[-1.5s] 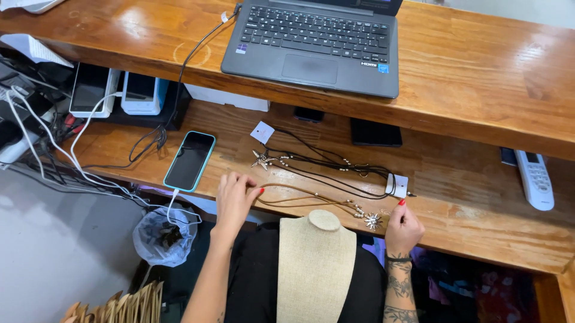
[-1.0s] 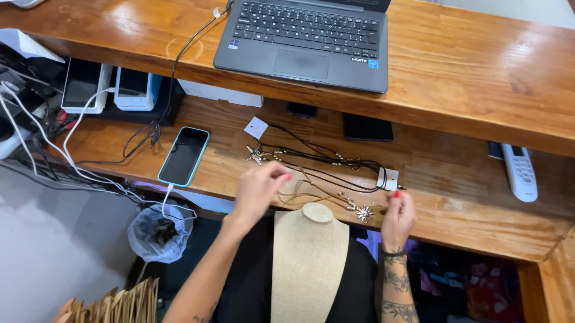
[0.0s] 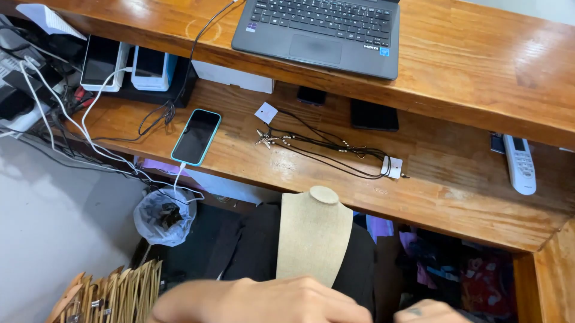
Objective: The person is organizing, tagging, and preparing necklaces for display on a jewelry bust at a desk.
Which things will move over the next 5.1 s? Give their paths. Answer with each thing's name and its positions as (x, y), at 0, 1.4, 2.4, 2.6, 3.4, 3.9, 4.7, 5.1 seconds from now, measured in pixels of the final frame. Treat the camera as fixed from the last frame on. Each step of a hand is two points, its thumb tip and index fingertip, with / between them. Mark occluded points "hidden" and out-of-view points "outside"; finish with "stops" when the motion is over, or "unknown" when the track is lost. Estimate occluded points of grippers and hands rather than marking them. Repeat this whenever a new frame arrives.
black cord necklace with starfish pendant: (328, 155) (328, 155) (325, 153) (323, 152) (268, 182) (303, 230) (318, 221) (314, 226)
right hand: (382, 314)/(395, 308) (353, 196)/(347, 196) (387, 168)/(396, 166) (391, 157)/(395, 154) (310, 152)/(321, 147) (356, 167)/(366, 166) (340, 151)/(341, 151) (325, 163)/(329, 160)

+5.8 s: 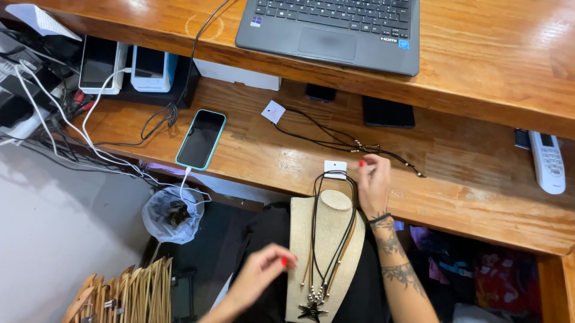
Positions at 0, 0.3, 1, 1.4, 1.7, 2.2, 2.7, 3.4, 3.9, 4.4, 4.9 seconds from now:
dark cord necklace with heart pendant: (339, 141) (339, 141) (389, 151) (463, 186) (457, 277) (336, 247) (336, 232) (336, 231) (336, 229) (336, 232) (342, 277)
left hand: (287, 260)/(295, 258) (271, 145)/(263, 134) (397, 135)/(388, 130) (521, 168)/(502, 161) (489, 267)/(472, 255) (352, 187)/(338, 185) (342, 168)/(336, 167) (340, 164)/(335, 154) (335, 168)/(335, 154) (334, 160)/(335, 160) (386, 205)/(386, 201)
right hand: (364, 163)/(364, 159) (390, 163)/(377, 167) (383, 164)/(415, 149) (434, 177)/(429, 184) (400, 271)/(382, 269) (314, 291)/(303, 279) (338, 267)/(347, 245) (382, 267)/(383, 260) (379, 265)/(380, 257) (378, 264)/(375, 254) (379, 272)/(389, 238)

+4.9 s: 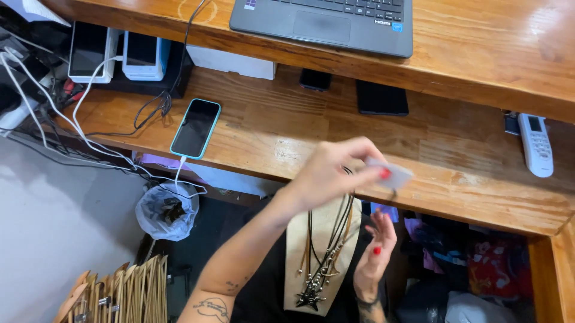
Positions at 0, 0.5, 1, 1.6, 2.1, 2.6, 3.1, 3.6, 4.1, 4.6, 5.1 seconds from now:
black cord necklace with starfish pendant: (324, 232) (324, 232) (324, 232) (324, 232) (324, 232) (327, 221) (340, 228) (387, 222) (343, 146) (336, 150) (341, 155)
dark cord necklace with heart pendant: (346, 220) (401, 278) (393, 155) (332, 117) (333, 113) stops
left hand: (384, 175)/(384, 172) (453, 220)/(445, 216) (329, 91)/(325, 95) (274, 97)/(270, 96) (283, 107)/(275, 95) (331, 165)/(330, 151) (347, 214)/(363, 159) unknown
right hand: (377, 250)/(386, 219) (380, 303)/(371, 301) (441, 202)/(425, 211) (357, 128)/(366, 128) (363, 131)/(374, 117) (364, 141)/(367, 131) (374, 183)/(377, 195) (459, 155)/(454, 155) (439, 140)/(438, 144) (413, 154)/(411, 160) (407, 159)/(416, 164)

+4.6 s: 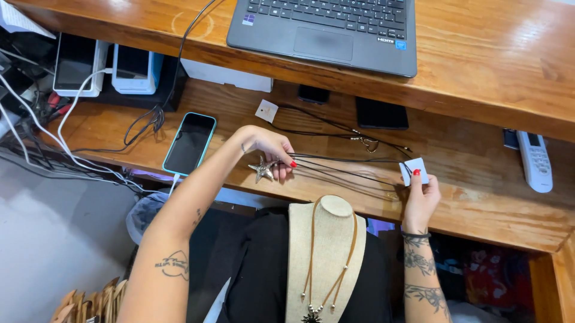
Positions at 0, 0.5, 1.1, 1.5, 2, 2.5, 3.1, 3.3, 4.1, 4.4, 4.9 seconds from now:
tan cord necklace with sun pendant: (327, 257) (327, 257) (327, 257) (327, 259) (327, 260) (332, 276) (342, 184) (335, 182) (327, 188) stops
left hand: (296, 167)/(288, 171) (309, 166)/(302, 154) (331, 195)/(323, 199) (343, 198)/(332, 200) (350, 205)/(345, 205) (340, 239)/(347, 236) (295, 170)/(299, 158) (286, 162)/(288, 158) (276, 164)/(278, 160) stops
right hand: (416, 171)/(415, 176) (409, 174)/(418, 179) (420, 178)/(432, 174) (422, 178)/(432, 174) (413, 191)/(420, 178) (333, 314)/(324, 321) (403, 212)/(396, 221) (384, 196)/(381, 198) (369, 201)/(374, 196) (433, 205)/(410, 208) (432, 204)/(405, 211)

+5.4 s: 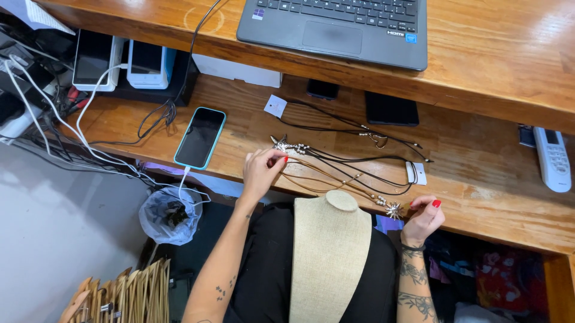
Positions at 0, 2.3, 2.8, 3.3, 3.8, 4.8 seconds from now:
tan cord necklace with sun pendant: (336, 184) outside (335, 258) stops
black cord necklace with starfish pendant: (349, 165) (349, 165) (349, 165) (349, 165) (348, 163) (362, 117)
left hand: (285, 160)/(286, 156) outside (325, 202)/(332, 191) (323, 185)/(326, 181) (315, 176)/(319, 175) (380, 122)/(379, 106)
right hand: (441, 199)/(412, 207) outside (357, 205)/(354, 205) (363, 199)/(365, 190) (413, 173)/(431, 177) (435, 90)/(440, 92)

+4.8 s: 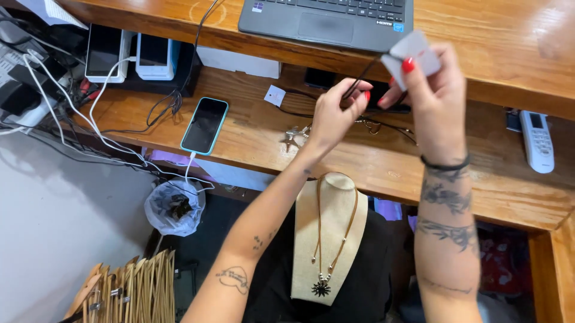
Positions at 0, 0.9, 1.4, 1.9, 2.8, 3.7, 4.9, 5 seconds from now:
black cord necklace with starfish pendant: (350, 94) (381, 235) (329, 219) (327, 220) (324, 220) (329, 222) stops
dark cord necklace with heart pendant: (359, 119) (359, 119) (359, 119) (359, 119) (359, 119) (359, 119) (345, 110) (348, 109)
left hand: (367, 98)/(366, 85) (354, 272)/(388, 276) (324, 255)/(346, 261) (327, 264)/(344, 259) (311, 270)/(317, 256) (284, 156)/(271, 172) (287, 102)/(283, 81) (306, 98)/(306, 77)
right hand: (408, 63)/(413, 66) (431, 155)/(438, 154) (341, 144)/(342, 145) (326, 153)/(329, 151) (327, 159)/(333, 143) (336, 151)/(337, 140) (348, 143)/(348, 133) (353, 135)/(359, 119)

